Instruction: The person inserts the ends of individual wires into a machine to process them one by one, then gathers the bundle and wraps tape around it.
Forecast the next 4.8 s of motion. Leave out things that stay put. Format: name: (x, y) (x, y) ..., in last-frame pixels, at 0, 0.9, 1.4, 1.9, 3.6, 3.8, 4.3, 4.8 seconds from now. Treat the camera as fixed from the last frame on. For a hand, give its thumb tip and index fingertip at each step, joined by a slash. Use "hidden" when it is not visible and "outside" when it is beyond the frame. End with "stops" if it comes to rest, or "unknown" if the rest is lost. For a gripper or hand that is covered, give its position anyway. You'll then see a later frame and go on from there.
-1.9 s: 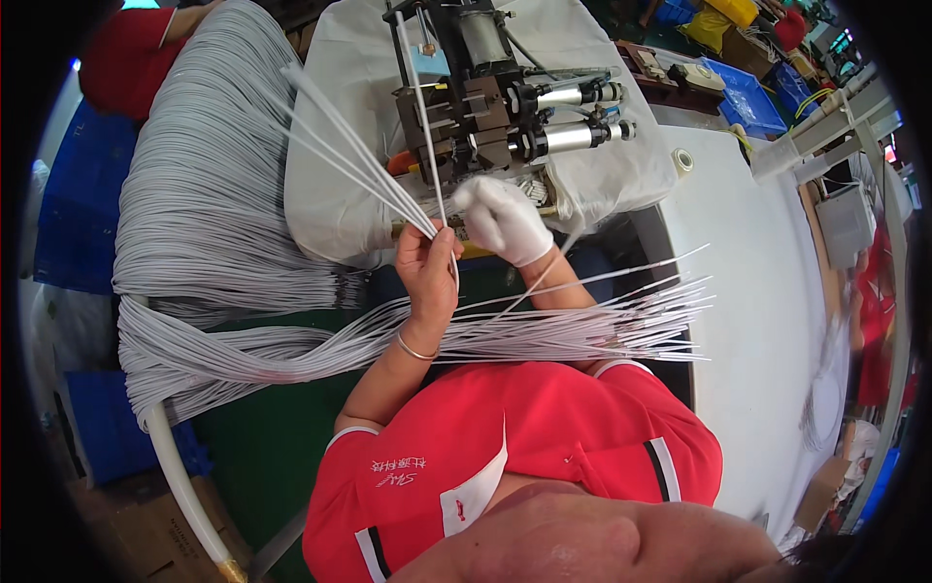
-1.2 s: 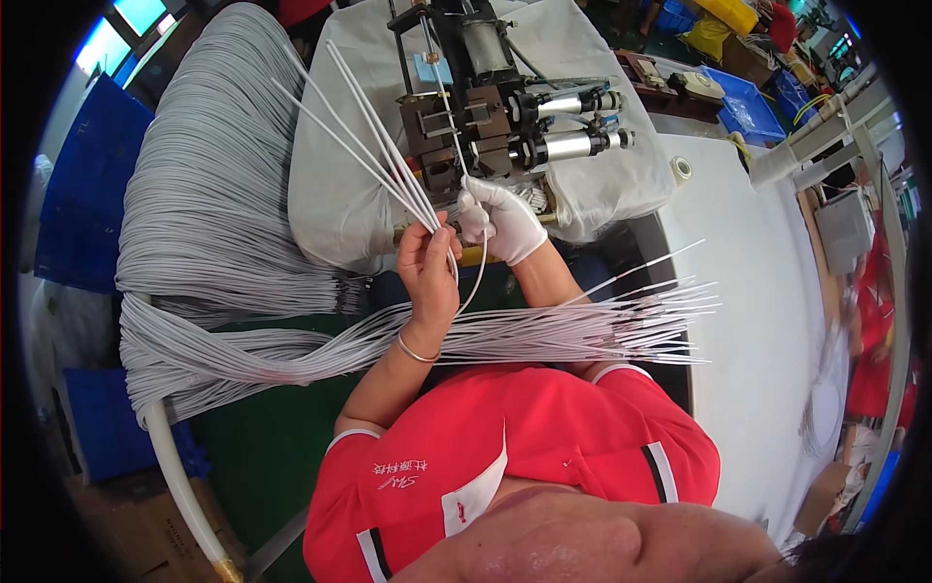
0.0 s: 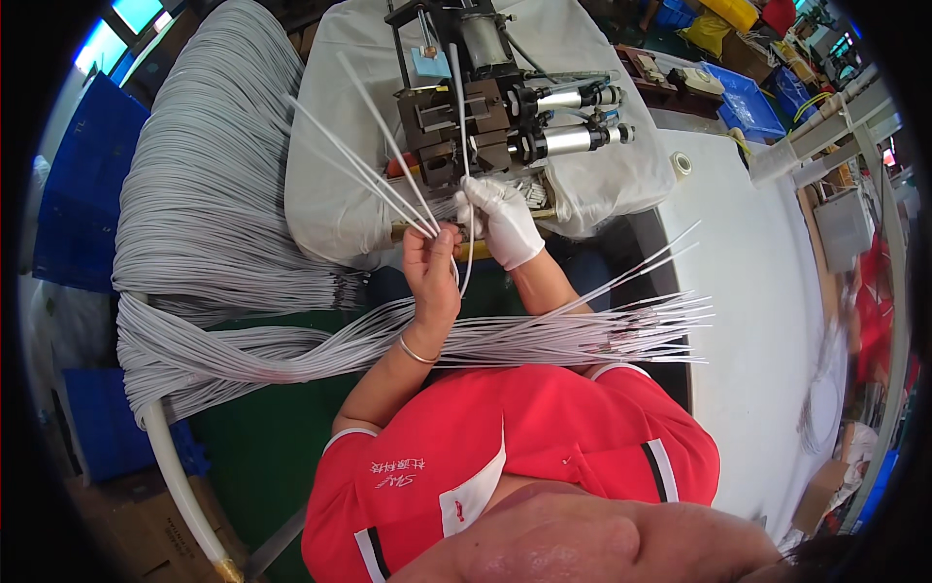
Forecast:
single white wire: hidden (404, 156) (435, 155) (458, 152) (594, 221) stops
single white wire: hidden hidden hidden hidden (460, 154) (458, 155) (460, 156) (506, 283)
single white wire: hidden hidden hidden hidden (389, 154) (388, 153) (389, 150) (409, 149)
right hand: (468, 184)/(461, 197) (469, 176)/(470, 195) (461, 193)/(452, 203) (472, 181)/(469, 193) (473, 182)/(464, 198) (474, 186)/(468, 201) (473, 181)/(474, 200) (490, 180)/(468, 193)

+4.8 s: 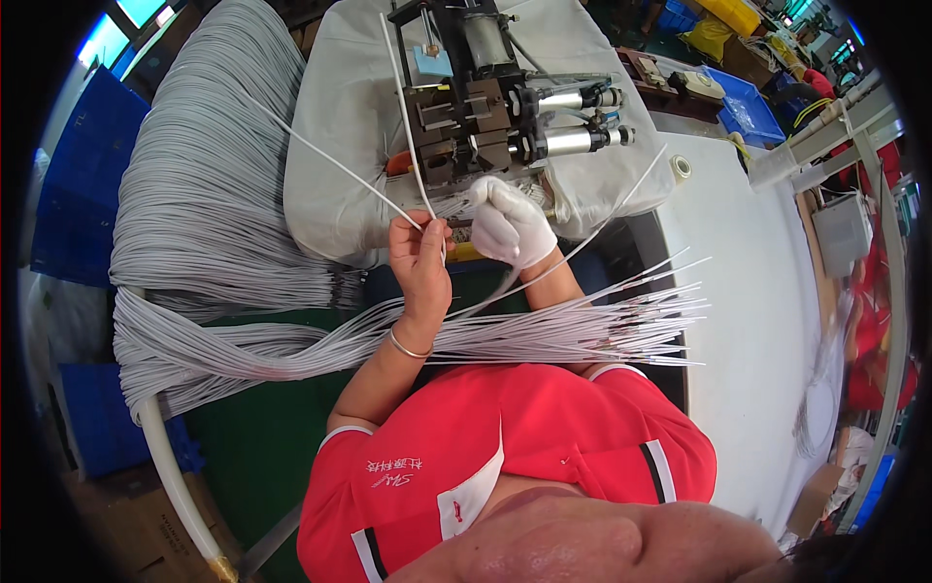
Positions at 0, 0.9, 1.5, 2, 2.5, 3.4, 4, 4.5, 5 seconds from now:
bundle of white wires: (384, 334) (384, 334) (384, 334) (384, 334) (384, 334) (384, 334) (384, 334) (292, 356) (250, 322)
single white wire: (411, 146) (459, 152) (458, 154) hidden hidden hidden hidden hidden hidden
single white wire: (342, 168) (374, 140) (393, 138) (462, 156) (459, 156) (461, 157) (492, 167) (504, 292) hidden
left hand: (435, 224)/(428, 217) (434, 225)/(432, 204) (433, 220)/(427, 198) (463, 237)/(458, 226) (452, 234)/(449, 219) unknown
right hand: (491, 179)/(468, 191) (473, 177)/(474, 197) (470, 176)/(464, 190) (461, 186)/(454, 190) (472, 181)/(467, 200) (474, 179)/(476, 195) (477, 199)/(467, 189) (544, 296)/(536, 297) (544, 285)/(533, 287)

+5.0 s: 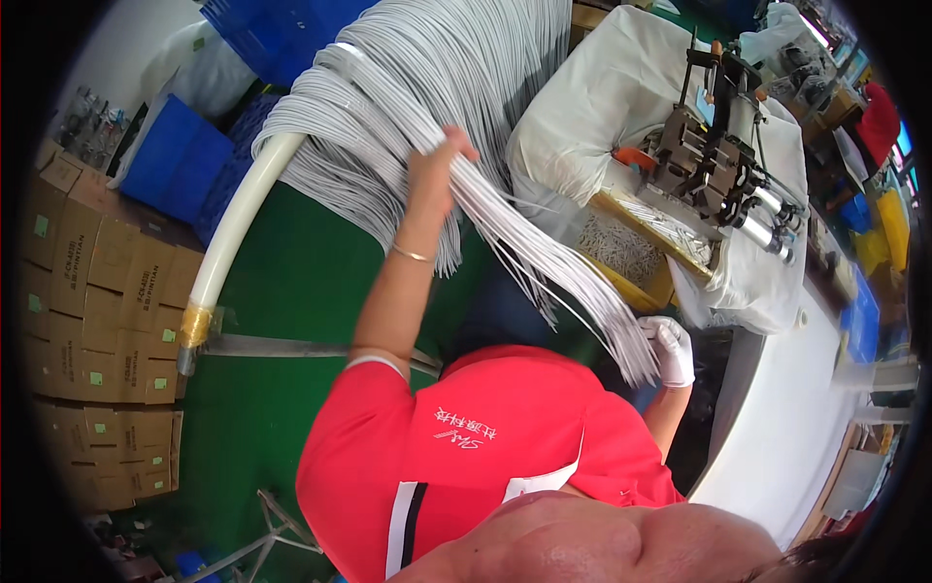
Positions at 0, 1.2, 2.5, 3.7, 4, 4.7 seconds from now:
bundle of white wires: (444, 157) (428, 154) (469, 138) (517, 255) (511, 240) (475, 205)
roll of clear tape: (799, 321) (799, 321) (799, 321) (813, 338) (678, 250) (541, 177)
left hand: (460, 134)/(454, 131) (357, 180)/(314, 160) outside (416, 172)/(470, 149) (499, 160)/(529, 159) (522, 186)/(524, 184)
right hand: (663, 325)/(650, 322) (418, 181)/(417, 175) (566, 325)/(573, 289) (818, 343)/(817, 323) (725, 249)/(669, 224) (545, 159)/(533, 170)

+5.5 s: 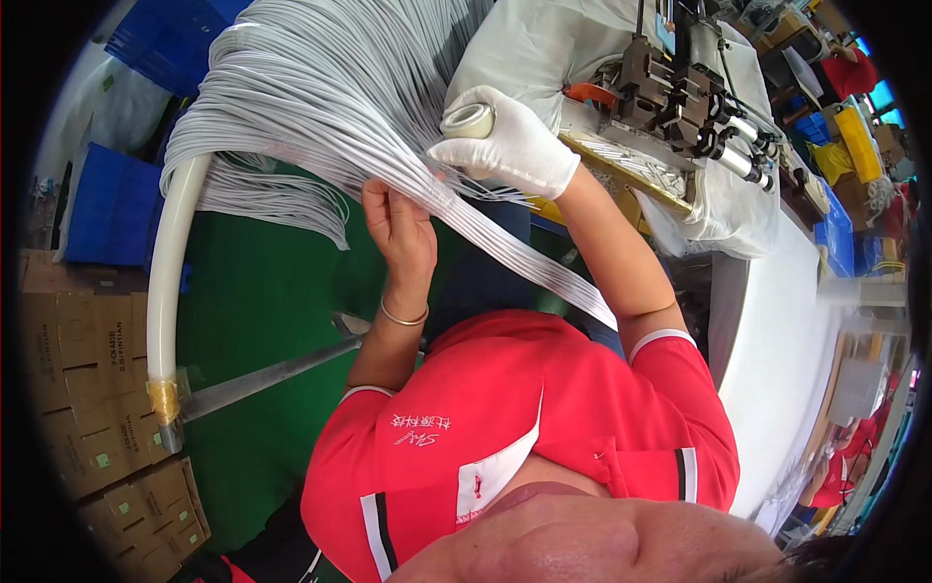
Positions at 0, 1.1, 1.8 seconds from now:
bundle of white wires: (425, 192) (406, 252) (393, 198)
roll of clear tape: (467, 121) (369, 197) (429, 213)
left hand: (399, 189)/(395, 167) (379, 225)/(416, 197) (419, 247)/(384, 215)
right hand: (438, 156)/(455, 130) (391, 228)/(345, 212) (435, 230)/(428, 208)

